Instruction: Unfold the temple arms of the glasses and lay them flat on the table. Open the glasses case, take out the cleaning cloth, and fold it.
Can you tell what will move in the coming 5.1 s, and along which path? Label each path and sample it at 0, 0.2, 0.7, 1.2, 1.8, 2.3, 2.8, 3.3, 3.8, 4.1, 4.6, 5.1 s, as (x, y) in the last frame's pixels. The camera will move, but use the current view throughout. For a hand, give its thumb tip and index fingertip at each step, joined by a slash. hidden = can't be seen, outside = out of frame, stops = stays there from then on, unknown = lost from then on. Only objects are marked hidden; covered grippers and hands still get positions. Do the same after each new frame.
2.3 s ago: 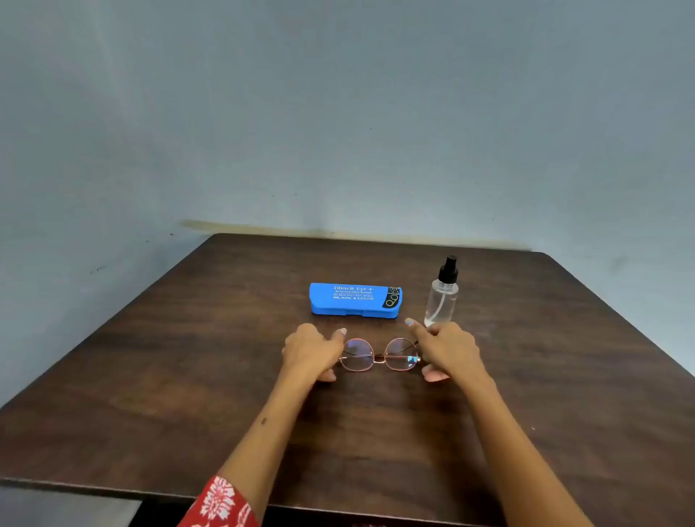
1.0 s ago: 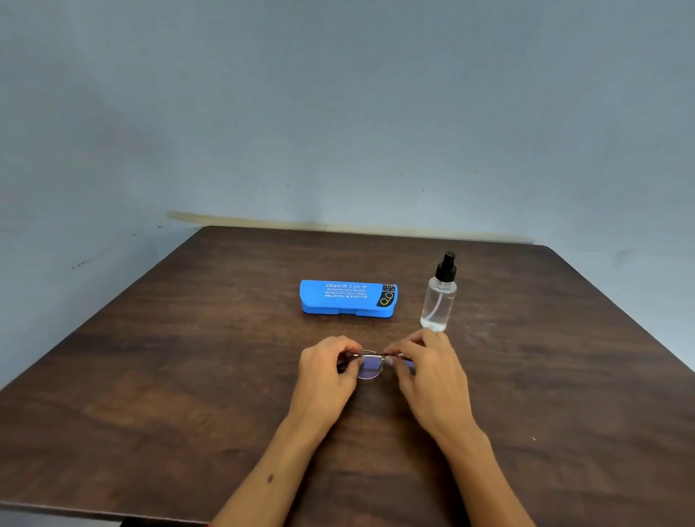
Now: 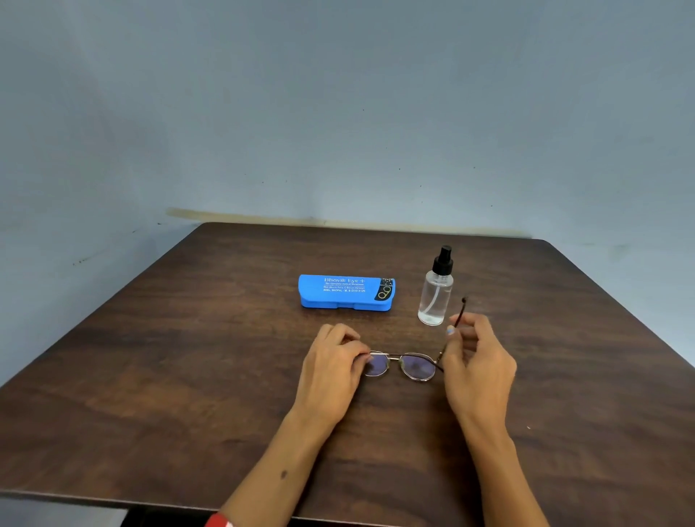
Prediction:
blue glasses case: (346, 292) (346, 292) (346, 292) (346, 292) (346, 292) (346, 292) (346, 292) (304, 300) (304, 299) (303, 296) (305, 288) (305, 288)
left hand: (369, 355)/(369, 350) (364, 369)/(368, 363) (364, 344)/(367, 343) (361, 343)/(359, 334) (323, 320)/(320, 297) (301, 316)/(284, 272) (311, 318)/(282, 270) (283, 319)/(271, 278) (283, 320)/(271, 278) (285, 321)/(258, 260) stops
right hand: (454, 331)/(449, 320) (459, 330)/(454, 319) (463, 328)/(458, 320) (465, 327)/(462, 317) (513, 301)/(520, 266) (299, 300)/(298, 254) (322, 308)/(345, 268) (291, 305)/(296, 286) (280, 308)/(287, 286) (298, 277)/(295, 269) (300, 259)/(301, 255) (331, 293)/(339, 280)

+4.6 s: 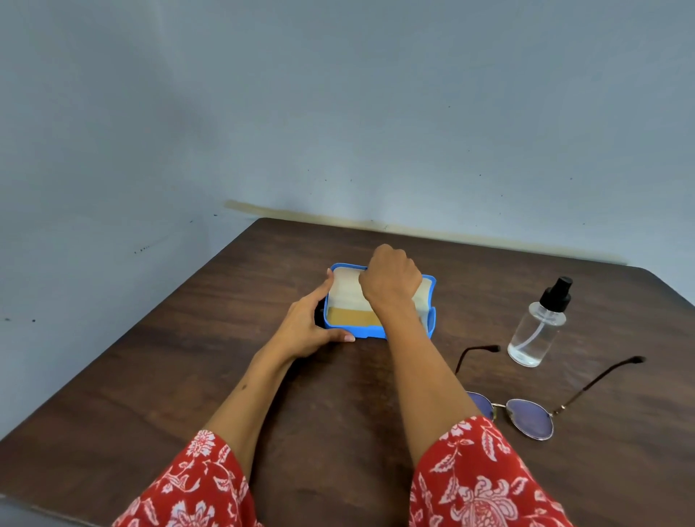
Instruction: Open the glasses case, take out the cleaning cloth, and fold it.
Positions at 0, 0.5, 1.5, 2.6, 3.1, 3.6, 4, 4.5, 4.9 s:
yellow cleaning cloth: (355, 317) (355, 317) (357, 313) (548, 464) outside outside (521, 523) (494, 514) (488, 518)
left hand: (354, 337)/(330, 269) (352, 336)/(329, 267) (349, 329)/(323, 272) (487, 426)/(484, 409) outside/(535, 514) (498, 495)/(486, 462) (486, 485)/(473, 443) (465, 487)/(457, 445) (458, 500)/(437, 457)
right hand: (375, 272)/(375, 267) (410, 314)/(417, 300) (399, 300)/(400, 286) (498, 295)/(512, 344) (648, 443)/(607, 499) (525, 510)/(494, 486) (504, 463)/(482, 451) (476, 491)/(469, 450) (475, 502)/(471, 451)

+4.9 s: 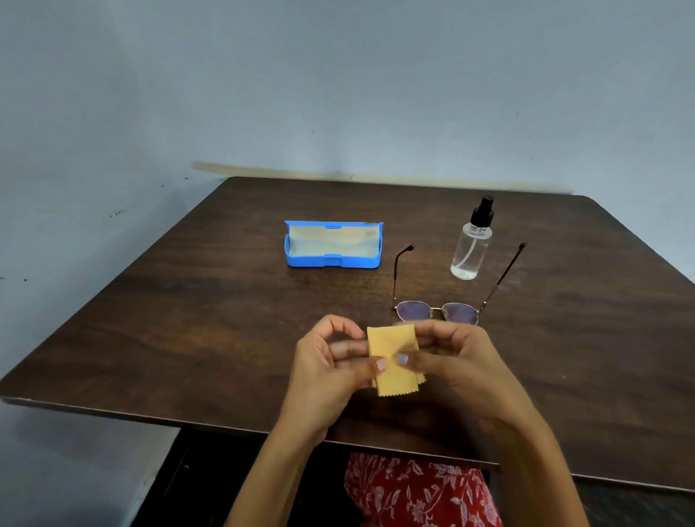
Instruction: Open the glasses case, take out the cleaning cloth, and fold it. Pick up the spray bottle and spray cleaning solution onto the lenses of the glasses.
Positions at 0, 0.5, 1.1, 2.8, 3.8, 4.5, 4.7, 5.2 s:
metal-framed glasses: (437, 310) (437, 310) (437, 310) (437, 310) (435, 310) (425, 261) (406, 250) (402, 245)
yellow cleaning cloth: (395, 360) (388, 359) (377, 362) stops
clear spray bottle with black nozzle: (472, 241) (472, 241) (472, 241) (556, 256) (490, 315) (465, 277) (433, 255) (410, 269)
left hand: (385, 362)/(369, 334) (372, 337)/(385, 340) (366, 363)/(380, 342) (577, 254)/(533, 267) (402, 310)/(391, 283) (388, 263)/(389, 255) (370, 254)/(371, 246) (365, 247)/(367, 238)
right hand: (397, 362)/(394, 327) (413, 342)/(390, 351) (382, 363)/(375, 351) (538, 276)/(539, 253) (487, 321)/(443, 300) (445, 273)/(466, 200) (419, 265)/(413, 205) (402, 269)/(392, 220)

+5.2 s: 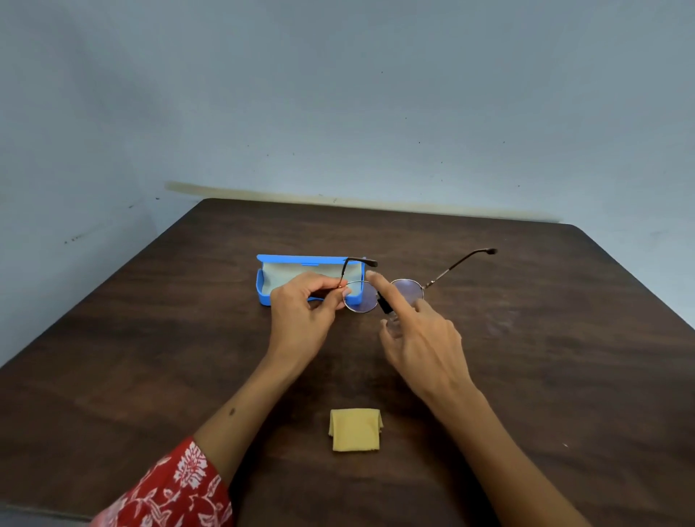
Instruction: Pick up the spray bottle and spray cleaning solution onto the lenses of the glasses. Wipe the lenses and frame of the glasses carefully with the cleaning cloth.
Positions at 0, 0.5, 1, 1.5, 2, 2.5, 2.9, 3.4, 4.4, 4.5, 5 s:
metal-framed glasses: (386, 288) (374, 284) (371, 283) (366, 280) (366, 282) (368, 286) (376, 295) stops
yellow cleaning cloth: (356, 429) (356, 429) (356, 429) (356, 429) (356, 429) (353, 431) (385, 358) (353, 305) (352, 307) (348, 309) (345, 310)
clear spray bottle with black nozzle: (393, 319) (425, 311) (430, 312) (469, 278) (471, 283) stops
left hand: (344, 289)/(347, 280) (332, 283)/(333, 276) (330, 280)/(329, 270) (323, 280)/(320, 267) (325, 282)/(322, 272) (329, 284)/(329, 278) (338, 295)/(338, 291) (341, 297)/(340, 293) (335, 296)/(338, 289) stops
right hand: (385, 314)/(373, 263) (418, 313)/(412, 257) (421, 309)/(416, 263) (449, 271)/(478, 251) (443, 278)/(484, 259) (331, 432)/(351, 387) (370, 359)/(380, 346) (362, 310)/(355, 302) (361, 321)/(352, 301) (357, 326)/(349, 304) (359, 324)/(348, 307)

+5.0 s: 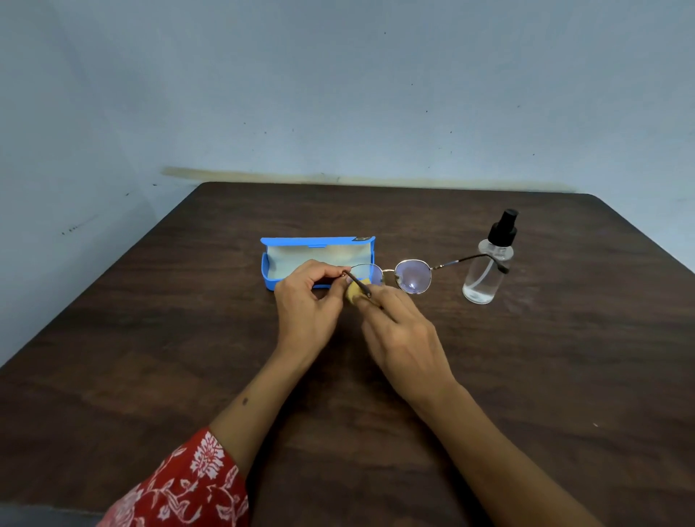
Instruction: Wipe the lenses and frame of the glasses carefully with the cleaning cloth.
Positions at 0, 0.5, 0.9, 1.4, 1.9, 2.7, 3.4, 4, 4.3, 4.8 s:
right hand: (373, 306)/(360, 288) (373, 312)/(365, 289) (373, 312)/(365, 289) (368, 318)/(357, 293) (366, 320)/(355, 292) (368, 319)/(357, 292) (376, 313)/(370, 289) stops

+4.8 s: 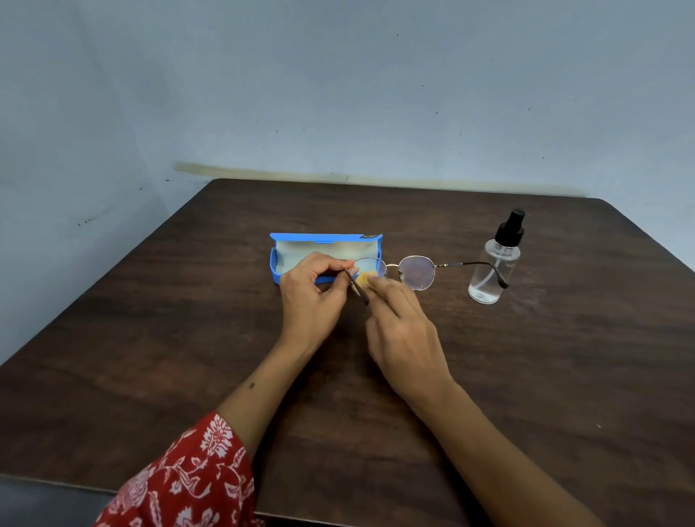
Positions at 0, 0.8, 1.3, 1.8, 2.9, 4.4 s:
right hand: (380, 309)/(367, 283) (384, 309)/(373, 283) (384, 309)/(373, 283) (376, 313)/(364, 286) (370, 312)/(359, 292) (386, 296)/(376, 279)

